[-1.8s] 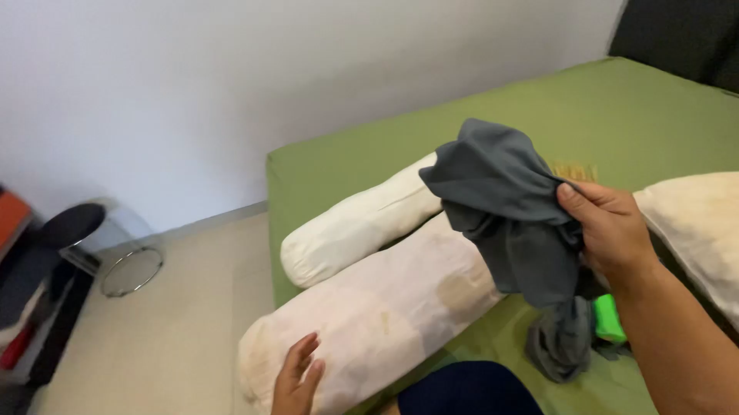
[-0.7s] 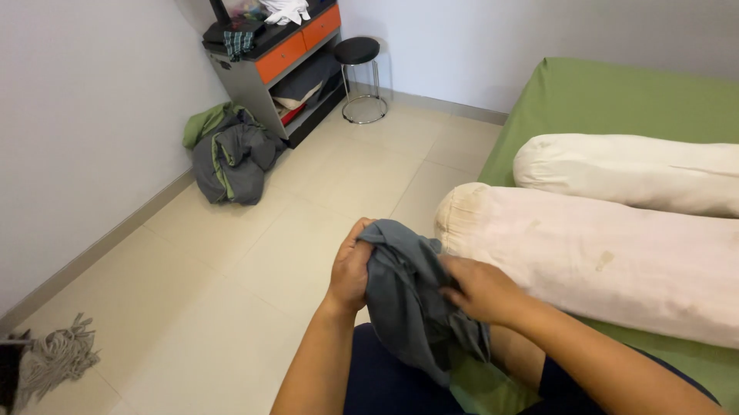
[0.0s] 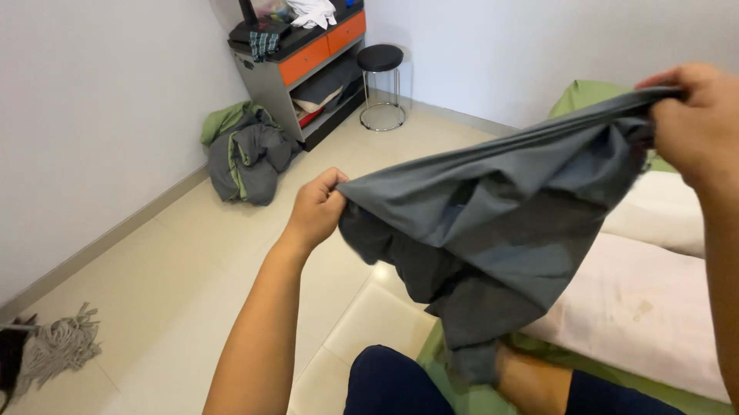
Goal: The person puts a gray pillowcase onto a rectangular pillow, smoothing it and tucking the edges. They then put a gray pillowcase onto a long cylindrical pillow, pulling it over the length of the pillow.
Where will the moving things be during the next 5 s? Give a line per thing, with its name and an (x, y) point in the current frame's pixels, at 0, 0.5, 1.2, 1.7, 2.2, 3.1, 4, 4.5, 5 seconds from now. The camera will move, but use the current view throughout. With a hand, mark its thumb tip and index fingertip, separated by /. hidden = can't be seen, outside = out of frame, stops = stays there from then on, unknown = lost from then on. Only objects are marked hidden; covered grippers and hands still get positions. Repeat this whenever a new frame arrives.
gray pillowcase: (502, 225) (503, 245) (496, 256) (419, 268) (457, 248) (438, 322) (416, 298) (441, 302) (434, 313)
left hand: (344, 191)/(350, 192) (426, 218)/(415, 199) (375, 264)/(373, 275) (329, 227)/(332, 229) (303, 224)/(306, 216) (411, 308)/(418, 290) (418, 307)/(428, 300) (408, 317)/(416, 306) (413, 329)/(419, 316)
right hand: (666, 100)/(644, 87) (579, 199)/(616, 164) (467, 283)/(464, 277) (433, 251)/(424, 198) (515, 221)/(502, 204) (464, 287)/(452, 256) unknown

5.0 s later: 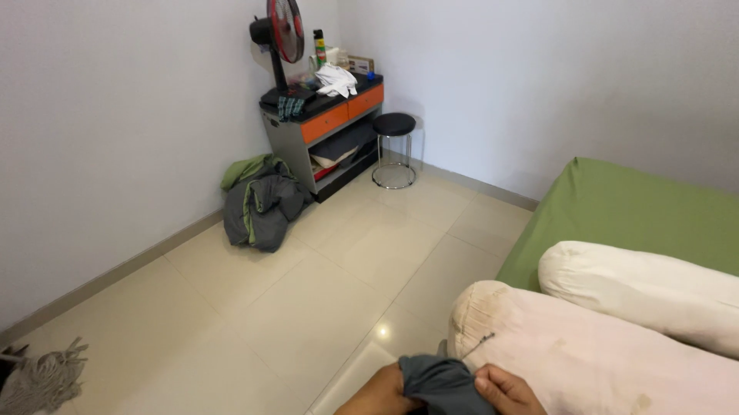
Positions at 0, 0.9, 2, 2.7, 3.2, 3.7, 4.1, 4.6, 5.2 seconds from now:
gray pillowcase: (445, 387) (460, 392) (458, 409) (464, 393) (463, 409) (472, 408) (477, 382) (442, 367) (473, 391)
left hand: (422, 403)/(429, 389) (426, 373)/(426, 367) (423, 363)/(433, 366) (431, 365)/(425, 340) (434, 355)/(447, 363) (461, 383)/(461, 363) (441, 334)/(454, 333) (396, 278)/(418, 268) (468, 388)/(462, 362)
right hand: (480, 381)/(476, 385) (510, 355)/(521, 353) (503, 359)/(512, 353) (516, 362)/(504, 360) (495, 370)/(497, 363) (509, 350)/(507, 350) (588, 328)/(594, 329) (496, 385)/(497, 372) (526, 369)/(512, 354)

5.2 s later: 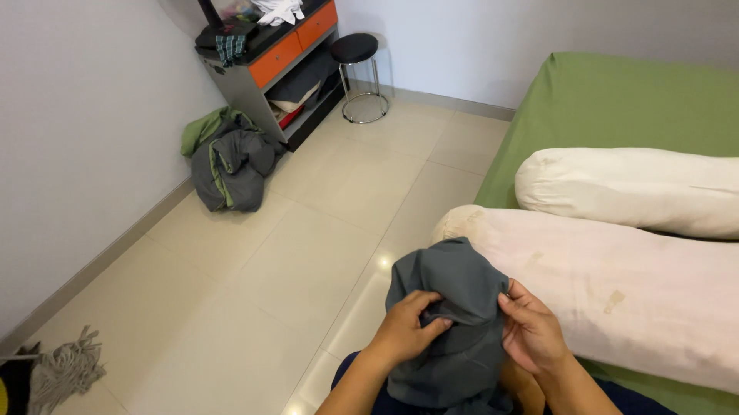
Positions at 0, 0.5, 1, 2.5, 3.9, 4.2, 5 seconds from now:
gray pillowcase: (453, 323) (455, 327) (463, 327) (459, 336) (362, 264) (371, 272) (537, 293)
left hand: (448, 321)/(440, 297) (432, 318)/(433, 309) (443, 317)/(444, 305) (440, 316)/(441, 302) (243, 250)/(255, 239) (235, 224)/(239, 213) (411, 340)/(400, 304)
right hand: (502, 293)/(487, 281) (494, 303)/(492, 292) (499, 297)/(499, 281) (469, 314)/(468, 309) (488, 224)/(474, 223) (520, 181)/(504, 176) unknown

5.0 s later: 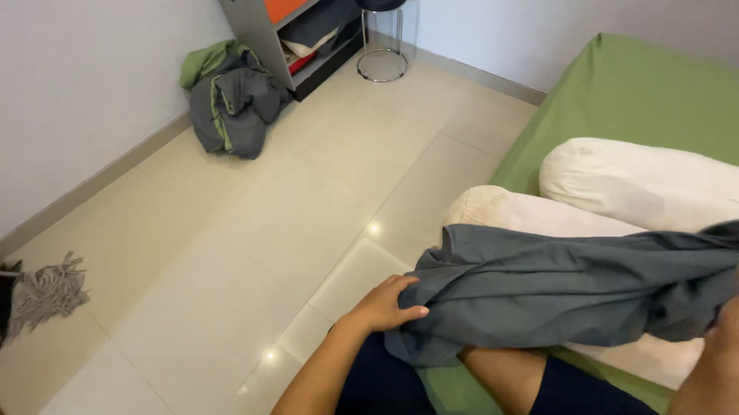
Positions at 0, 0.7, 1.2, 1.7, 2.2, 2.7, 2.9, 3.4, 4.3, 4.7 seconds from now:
gray pillowcase: (566, 288) (582, 284) (589, 289) (592, 292) (591, 287) (593, 287) (597, 292) (552, 276) (586, 280) (584, 284)
left hand: (424, 314)/(416, 277) (424, 275)/(435, 258) (415, 269)/(425, 255) (430, 265)/(445, 254) (429, 263)/(446, 263) (421, 269)/(432, 271) (441, 290)/(447, 285) (370, 248)/(375, 235) (399, 260)/(429, 264) (422, 293)/(430, 277)

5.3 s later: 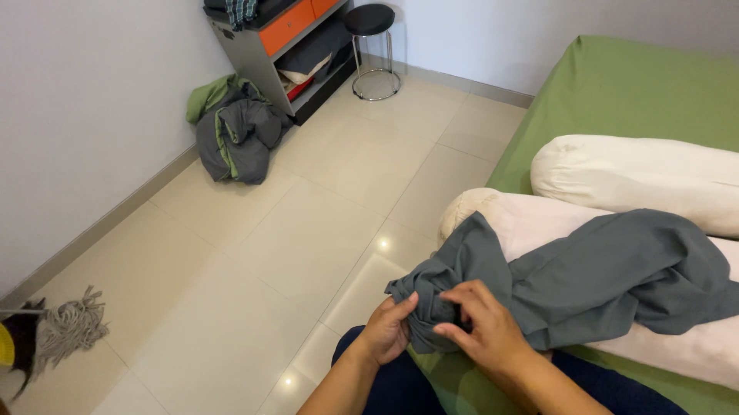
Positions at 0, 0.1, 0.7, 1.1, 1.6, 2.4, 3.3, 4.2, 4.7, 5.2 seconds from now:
gray pillowcase: (572, 282) (571, 280) (560, 280) (571, 278) (534, 291) (272, 256) (312, 235) (653, 279) (578, 244) (578, 244)
left hand: (412, 294)/(430, 287) (415, 305)/(427, 291) (399, 327)/(410, 291) (410, 320)/(418, 299) (318, 333)/(325, 335) (140, 293)/(140, 285) (203, 178)/(202, 171) (572, 402)/(556, 382) unknown
right hand: (448, 312)/(456, 292) (462, 304)/(465, 292) (449, 307)/(451, 302) (447, 312)/(445, 303) (460, 244)/(458, 214) (398, 175)/(401, 176) (430, 154)/(430, 140) outside outside unknown

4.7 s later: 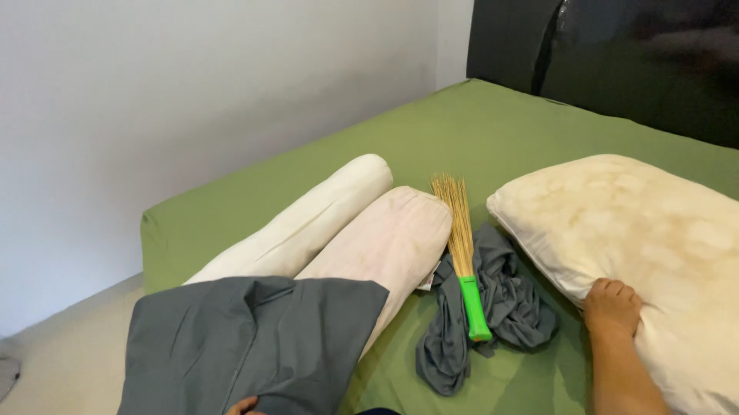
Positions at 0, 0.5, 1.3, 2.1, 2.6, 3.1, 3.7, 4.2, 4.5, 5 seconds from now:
gray pillowcase: (248, 344) (248, 344) (248, 344) (248, 344) (248, 344) (212, 329) (170, 336) (192, 342) (194, 334) (156, 350)
cream rectangular pillow: (641, 254) (632, 217) (423, 305) (357, 288) (343, 338) (313, 344) (280, 379) (312, 352) (296, 351) (283, 344)
right hand: (593, 293)/(605, 275) (667, 245)/(676, 237) (449, 258)/(454, 241) unknown

